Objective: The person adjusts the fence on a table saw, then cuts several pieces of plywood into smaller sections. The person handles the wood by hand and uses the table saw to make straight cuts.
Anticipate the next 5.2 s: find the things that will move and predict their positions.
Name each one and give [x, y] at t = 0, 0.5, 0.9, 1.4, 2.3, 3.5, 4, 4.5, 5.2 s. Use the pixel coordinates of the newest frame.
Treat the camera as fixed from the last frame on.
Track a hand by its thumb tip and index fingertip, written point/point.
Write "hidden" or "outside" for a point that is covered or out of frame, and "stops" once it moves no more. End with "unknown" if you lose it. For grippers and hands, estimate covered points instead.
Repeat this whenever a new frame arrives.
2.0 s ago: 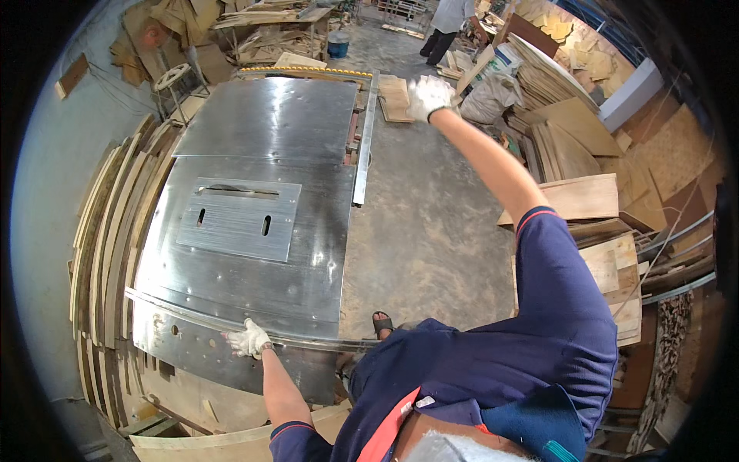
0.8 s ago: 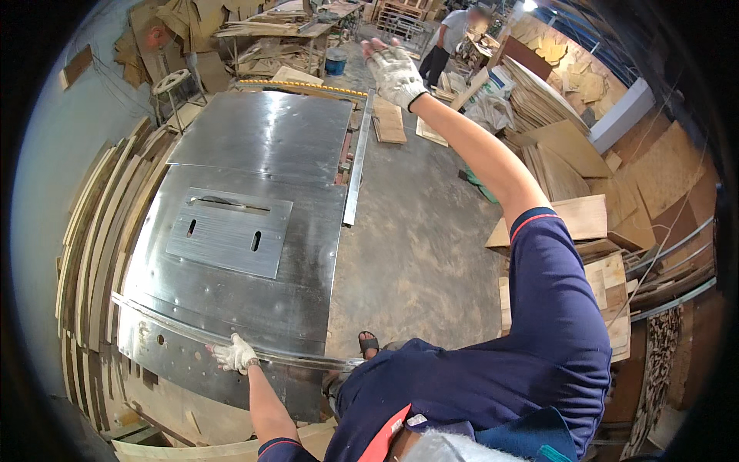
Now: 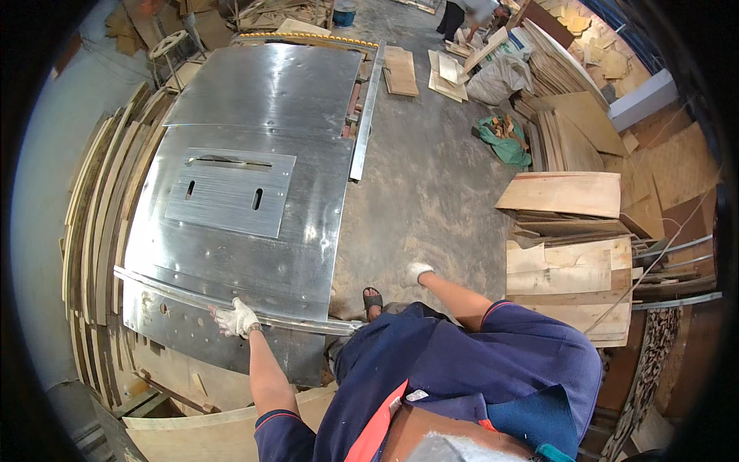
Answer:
long metal saw fence: [225, 308] [225, 320] [230, 305] [223, 309] [226, 309] [220, 320] [206, 316] [212, 318] [273, 328]
left hand: [235, 300]/[211, 310] [234, 307]/[209, 315] [234, 296]/[209, 305] [235, 303]/[210, 312] [235, 302]/[210, 312] [242, 316]/[213, 318] [242, 316]/[213, 319] [245, 318]/[216, 319] [242, 310]/[215, 316]
right hand: [404, 285]/[410, 279] [413, 290]/[419, 285] [473, 56]/[476, 52] [464, 80]/[470, 75] [449, 77]/[456, 66] [350, 323]/[353, 332] [343, 329]/[349, 337] [332, 332]/[339, 338] [335, 337]/[344, 342]

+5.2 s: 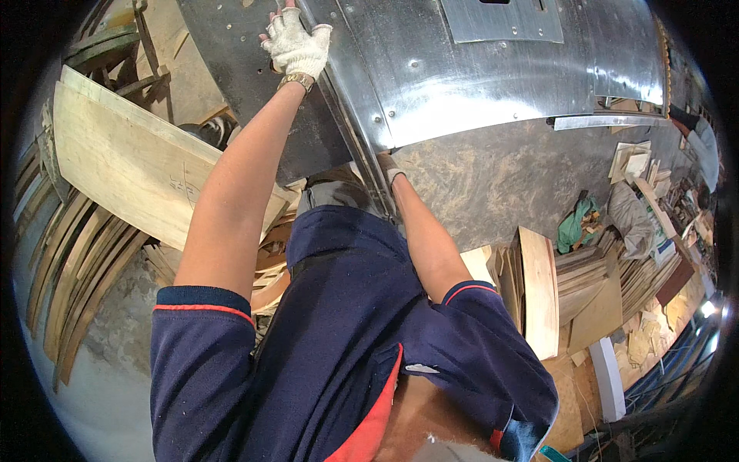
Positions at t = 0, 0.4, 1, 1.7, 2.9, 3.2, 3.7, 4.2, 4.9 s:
long metal saw fence: [329, 81] [326, 83] [327, 83] [325, 74] outside outside outside outside outside
left hand: [326, 23]/outside [320, 28]/outside [318, 28]/outside [320, 23]/outside [318, 29]/[268, 3] stops
right hand: [359, 151]/[356, 161] [356, 154]/[355, 164] [358, 156]/[357, 167] [356, 155]/[357, 166] [385, 153]/[383, 160] [365, 167]/[366, 168] [390, 163]/[400, 159] [344, 147]/[362, 111] [343, 156]/[362, 118]

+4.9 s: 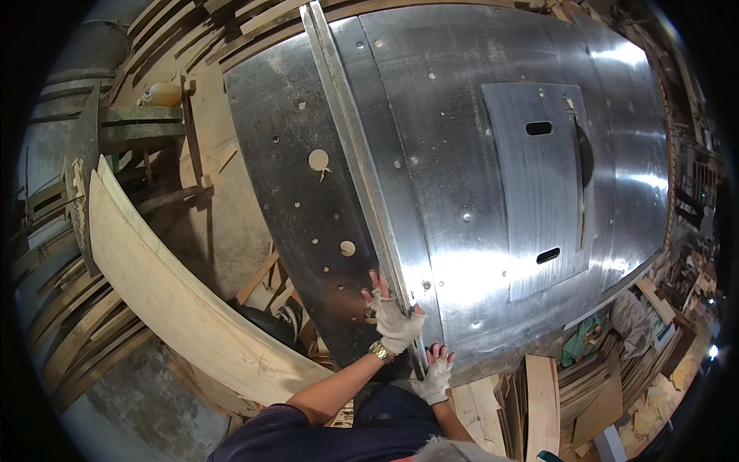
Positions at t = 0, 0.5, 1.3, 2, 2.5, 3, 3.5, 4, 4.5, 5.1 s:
long metal saw fence: [369, 196] [369, 195] [370, 190] [381, 207] [421, 256] [413, 292] [404, 305] [419, 297] [423, 292] [427, 301]
left hand: [414, 306]/[379, 274] [414, 306]/[381, 273] [418, 304]/[381, 271] [434, 283]/[404, 273] [436, 299]/[409, 274] [431, 317]/[392, 298] [421, 304]/[380, 286] [424, 294]/[398, 278] [428, 294]/[405, 274] [428, 302]/[401, 283]
right hand: [410, 374]/[427, 350] [410, 375]/[427, 350] [411, 374]/[427, 350] [423, 368]/[438, 341] [429, 374]/[449, 351] [425, 379]/[441, 359] [415, 383]/[435, 366] [426, 379]/[441, 359] [429, 379]/[445, 360] [429, 389]/[447, 367]

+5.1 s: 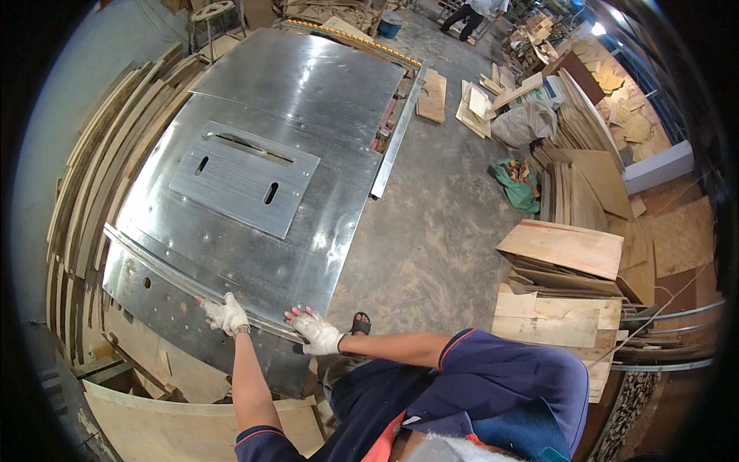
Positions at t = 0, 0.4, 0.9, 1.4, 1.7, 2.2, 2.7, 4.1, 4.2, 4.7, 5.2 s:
long metal saw fence: [199, 290] [216, 300] [221, 308] [223, 302] [223, 293] [221, 300] [226, 289] [222, 293] [223, 292] [220, 300] [223, 301]
left hand: [226, 296]/[195, 298] [228, 294]/[197, 298] [229, 297]/[196, 305] [226, 290]/[196, 293] [228, 283]/[196, 285] [226, 291]/[195, 293] [230, 280]/[200, 283] [224, 285]/[194, 287] [225, 285]/[195, 286] [224, 291]/[193, 293] [224, 291]/[193, 293]
right hand: [306, 347]/[288, 319] [576, 85]/[574, 43] [439, 142]/[462, 115] [492, 133]/[503, 121] [504, 111]/[509, 107] [478, 132]/[492, 119] [504, 105]/[508, 106] [519, 102]/[522, 101] [516, 97]/[520, 96] [511, 106]/[515, 104] [427, 235]/[432, 221]

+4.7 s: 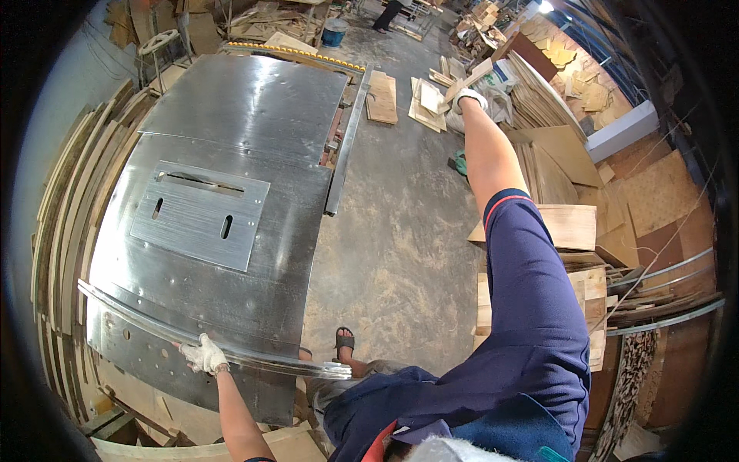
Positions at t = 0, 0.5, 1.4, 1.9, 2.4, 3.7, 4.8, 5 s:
long metal saw fence: [199, 344] [201, 344] [201, 341] [201, 338] [200, 340] [209, 357] [180, 347] [175, 345]
left hand: [200, 334]/[171, 342] [200, 335]/[171, 341] [201, 331]/[172, 340] [204, 332]/[173, 340] [202, 334]/[173, 341] [208, 343]/[178, 352] stops
right hand: [458, 97]/[462, 94] [389, 245]/[392, 229] [369, 340]/[374, 337] [368, 345]/[371, 341] [368, 347]/[367, 340] [345, 350]/[347, 351] [333, 357]/[336, 368] [325, 359]/[330, 367]

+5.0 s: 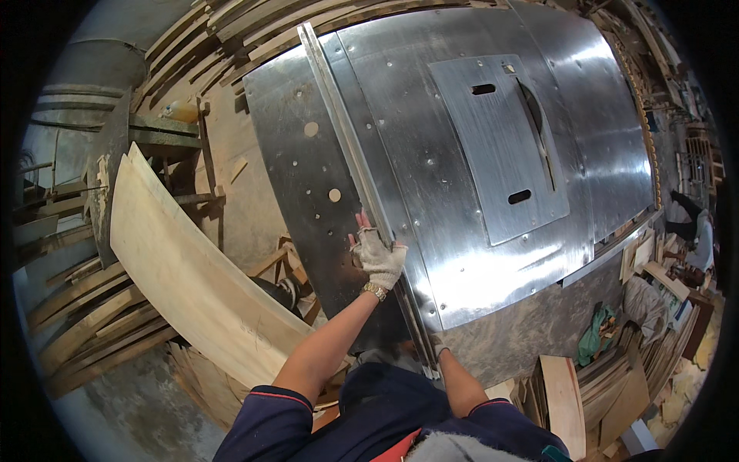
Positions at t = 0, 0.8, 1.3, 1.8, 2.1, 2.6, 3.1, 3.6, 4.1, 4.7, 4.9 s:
long metal saw fence: [369, 199] [358, 166] [351, 155] [355, 166] [354, 163] [355, 159] [371, 148] [387, 166] [397, 178] stops
left hand: [398, 241]/[360, 211] [396, 241]/[362, 207] [398, 238]/[362, 210] [399, 242]/[364, 212] [399, 241]/[364, 212] [395, 242]/[365, 218] [413, 220]/[379, 197] [415, 230]/[385, 201] [419, 235]/[388, 203] stops
right hand: [423, 327]/[414, 331] [480, 299]/[469, 316] [445, 288]/[473, 284] [404, 317]/[417, 291] [403, 312]/[416, 290] [399, 312]/[414, 286] [412, 306]/[424, 271] [416, 309]/[431, 277] [421, 318]/[436, 287] stops

